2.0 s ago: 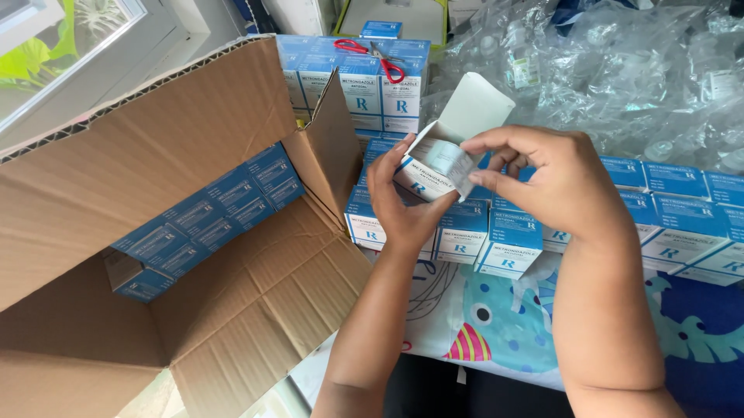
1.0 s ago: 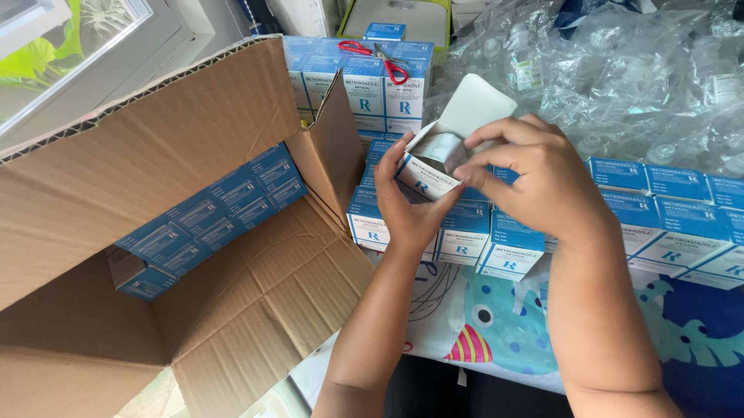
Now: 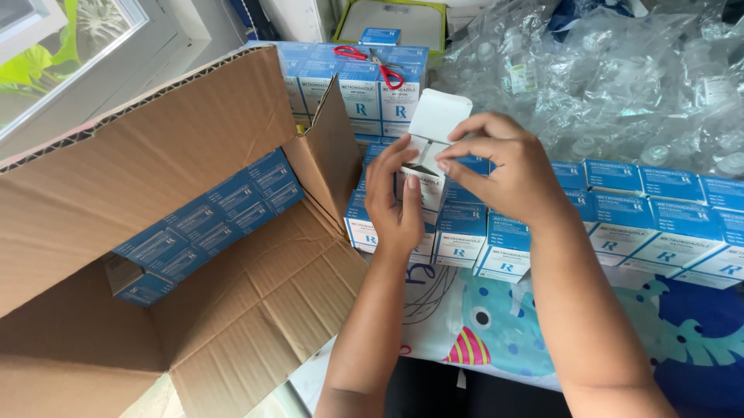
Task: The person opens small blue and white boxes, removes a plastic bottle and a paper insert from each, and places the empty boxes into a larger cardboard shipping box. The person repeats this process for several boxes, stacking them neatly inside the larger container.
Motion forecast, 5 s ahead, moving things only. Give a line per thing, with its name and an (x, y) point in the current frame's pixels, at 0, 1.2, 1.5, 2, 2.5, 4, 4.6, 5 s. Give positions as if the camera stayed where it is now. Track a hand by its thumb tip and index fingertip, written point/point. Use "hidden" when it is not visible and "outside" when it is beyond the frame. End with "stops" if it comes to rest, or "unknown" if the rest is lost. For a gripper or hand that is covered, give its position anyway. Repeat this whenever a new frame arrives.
blue and white medicine box: (427, 176) (423, 168) (454, 160) (638, 226) (585, 250) hidden hidden hidden
blue and white medicine box: (137, 282) (137, 282) (137, 282) (137, 282) (137, 282) hidden hidden (215, 305)
left hand: (414, 176)/(409, 153) (452, 183)/(386, 138) (470, 204)/(408, 130) (528, 273)/(547, 208) (528, 274)/(549, 208) (180, 267)/(159, 256) (167, 267)/(154, 260) (199, 320)/(201, 306)
right hand: (443, 164)/(447, 157) (426, 194)/(417, 162) (456, 167)/(458, 135) (647, 213)/(645, 187) (568, 277)/(578, 233) (219, 297)/(194, 275) (222, 300)/(209, 272) (223, 325)/(189, 273)

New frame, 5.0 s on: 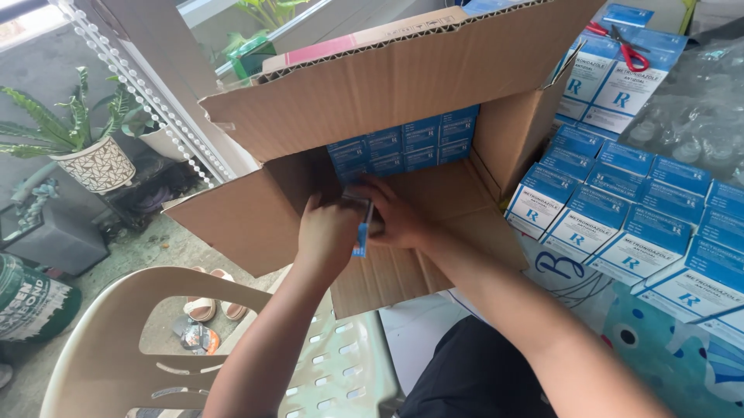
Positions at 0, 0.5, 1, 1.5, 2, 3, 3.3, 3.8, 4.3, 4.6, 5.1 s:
blue and white medicine box: (358, 223) (506, 173) outside outside outside outside outside outside outside outside outside
left hand: (351, 228)/(355, 217) (512, 203)/(474, 133) outside (703, 240)/(723, 160) (699, 232)/(722, 159) (722, 235)/outside (728, 260)/(710, 156) (732, 269)/(729, 169) (727, 255)/(718, 157) (684, 235)/(684, 157) (704, 244)/(678, 170)
right hand: (361, 242)/(354, 187) (489, 229)/(551, 151) outside outside outside outside outside outside outside outside (736, 194)/outside

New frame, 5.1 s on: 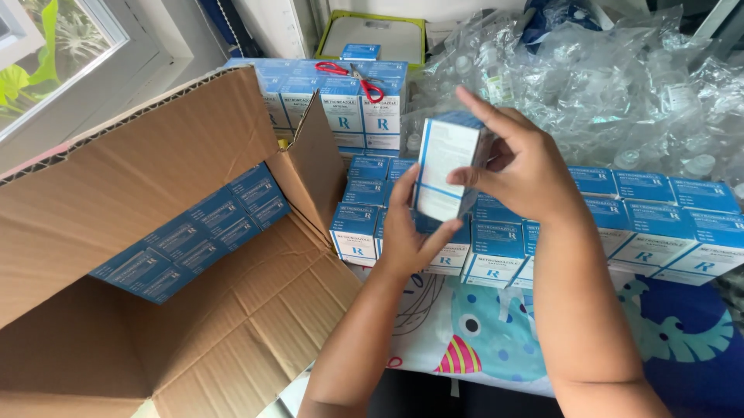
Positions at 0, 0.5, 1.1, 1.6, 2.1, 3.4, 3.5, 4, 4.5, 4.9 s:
blue and white medicine box: (450, 168) (444, 156) (411, 173) (406, 177) (417, 184) (426, 183) (422, 180) (415, 176) (395, 168) (394, 168)
folded paper insert: hidden hidden hidden hidden hidden (435, 174) (427, 170) (425, 158) (453, 180) (434, 202)
left hand: (452, 223)/(416, 170) (434, 193)/(404, 157) (423, 200)/(398, 159) (424, 195)/(385, 160) (441, 204)/(404, 173) (444, 213)/(398, 164) (440, 209)/(398, 164) (428, 202)/(387, 165) (428, 193)/(360, 155) (423, 192)/(358, 156)
right hand: (449, 179)/(463, 95) (437, 179)/(454, 122) (420, 201)/(419, 140) (445, 176)/(432, 128) (433, 176)/(431, 154) (462, 186)/(412, 150) (449, 193)/(418, 153) (453, 178)/(425, 141) (446, 221)/(461, 163) (440, 227)/(437, 179)

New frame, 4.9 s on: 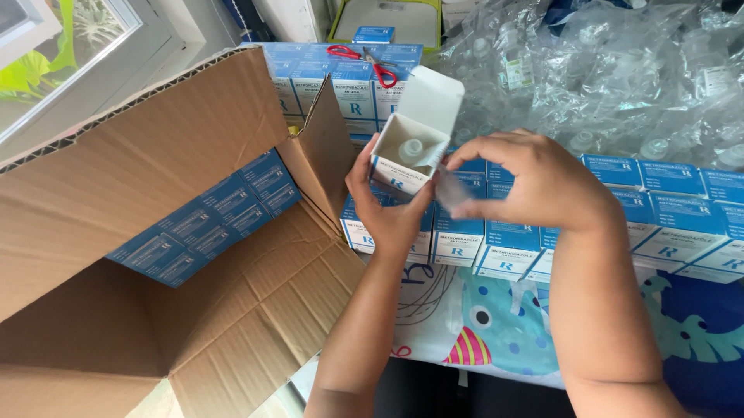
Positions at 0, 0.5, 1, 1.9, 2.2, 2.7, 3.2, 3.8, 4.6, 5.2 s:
blue and white medicine box: (409, 157) (422, 164) (419, 167) (418, 172) (421, 162) (430, 168) (426, 172) stops
folded paper insert: (451, 192) hidden hidden hidden (462, 167) (513, 103) (432, 152) (439, 151) (445, 163) (434, 162)
clear plastic bottle: (412, 152) (450, 150) (510, 144) (429, 159) (426, 153) (435, 164) hidden hidden hidden hidden
left hand: (439, 181)/(373, 144) (446, 192)/(411, 156) (439, 188)/(391, 156) (445, 184)/(390, 155) (454, 186)/(386, 146) (452, 188)/(395, 148) (452, 191)/(396, 149) (453, 194)/(412, 151) (449, 189)/(418, 165) (454, 193)/(422, 163)
right hand: (457, 217)/(455, 167) (454, 156)/(454, 133) (557, 83)/(531, 72) (435, 173)/(434, 153) (480, 172)/(475, 147) (555, 106)/(572, 96) (459, 180)/(462, 163) (487, 177)/(465, 166) (468, 193)/(470, 149) (449, 179)/(454, 159)

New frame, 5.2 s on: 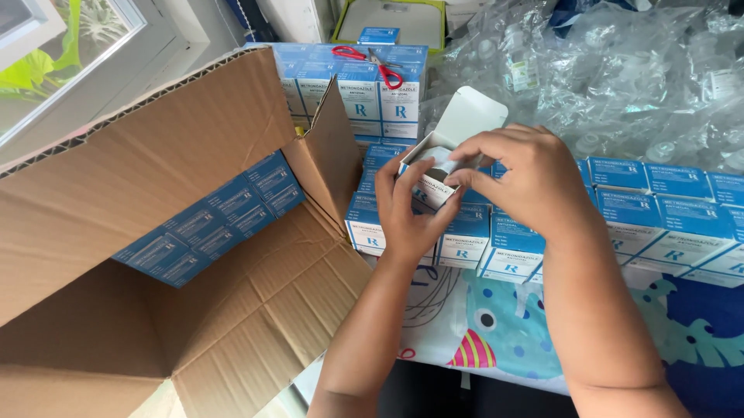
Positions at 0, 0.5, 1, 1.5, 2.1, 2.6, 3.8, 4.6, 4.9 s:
blue and white medicine box: (432, 174) (428, 170) (423, 172) (425, 168) (422, 166) (420, 167) (572, 187) (641, 259) (634, 243)
folded paper insert: (439, 160) (431, 151) (427, 151) hidden hidden hidden hidden hidden hidden
left hand: (458, 191)/(427, 161) (434, 180)/(386, 141) (414, 190)/(366, 152) (437, 187)/(387, 146) (444, 182)/(380, 148) (444, 182)/(380, 149) (547, 260)/(532, 176) (535, 265)/(563, 213) (535, 261)/(563, 211)
right hand: (455, 177)/(460, 157) (456, 196)/(444, 150) (445, 161)/(450, 149) (437, 165)/(480, 76) (429, 163)/(415, 135) (421, 185)/(407, 150) (575, 202)/(579, 137) (629, 273)/(643, 233) (613, 270)/(639, 223)

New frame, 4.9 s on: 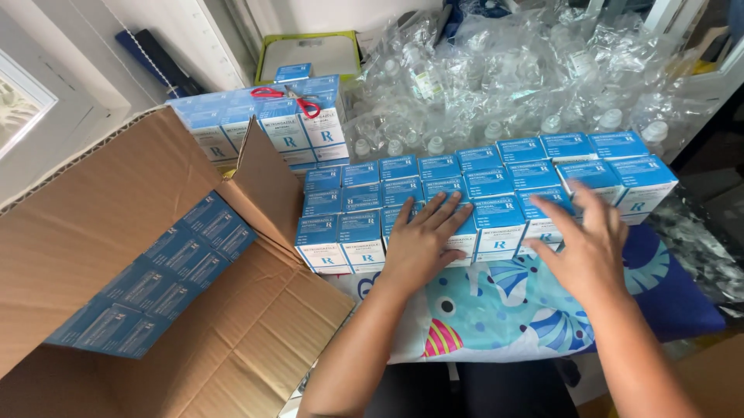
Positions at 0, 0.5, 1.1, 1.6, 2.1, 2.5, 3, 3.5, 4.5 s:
blue and white medicine box: hidden hidden hidden hidden (57, 351) (180, 297) (346, 179) (316, 216) (359, 163)
blue and white medicine box: hidden hidden hidden hidden hidden (25, 384) outside (210, 297) (197, 295)
left hand: (461, 256)/(471, 205) (458, 256)/(468, 205) (247, 292)/(179, 267) (70, 312)/(18, 319) (53, 352)/outside (187, 318)/(122, 307) (202, 386)/(159, 380) (249, 304)/(241, 265) (385, 204)/(320, 147)
right hand: (529, 248)/(536, 202) (550, 241)/(618, 171) (321, 332)/(282, 289) (136, 377)/(61, 345) (113, 366)/(51, 316) (219, 313)/(167, 262) (341, 155)/(337, 126) (310, 195)/(302, 171) (373, 173)/(357, 112)

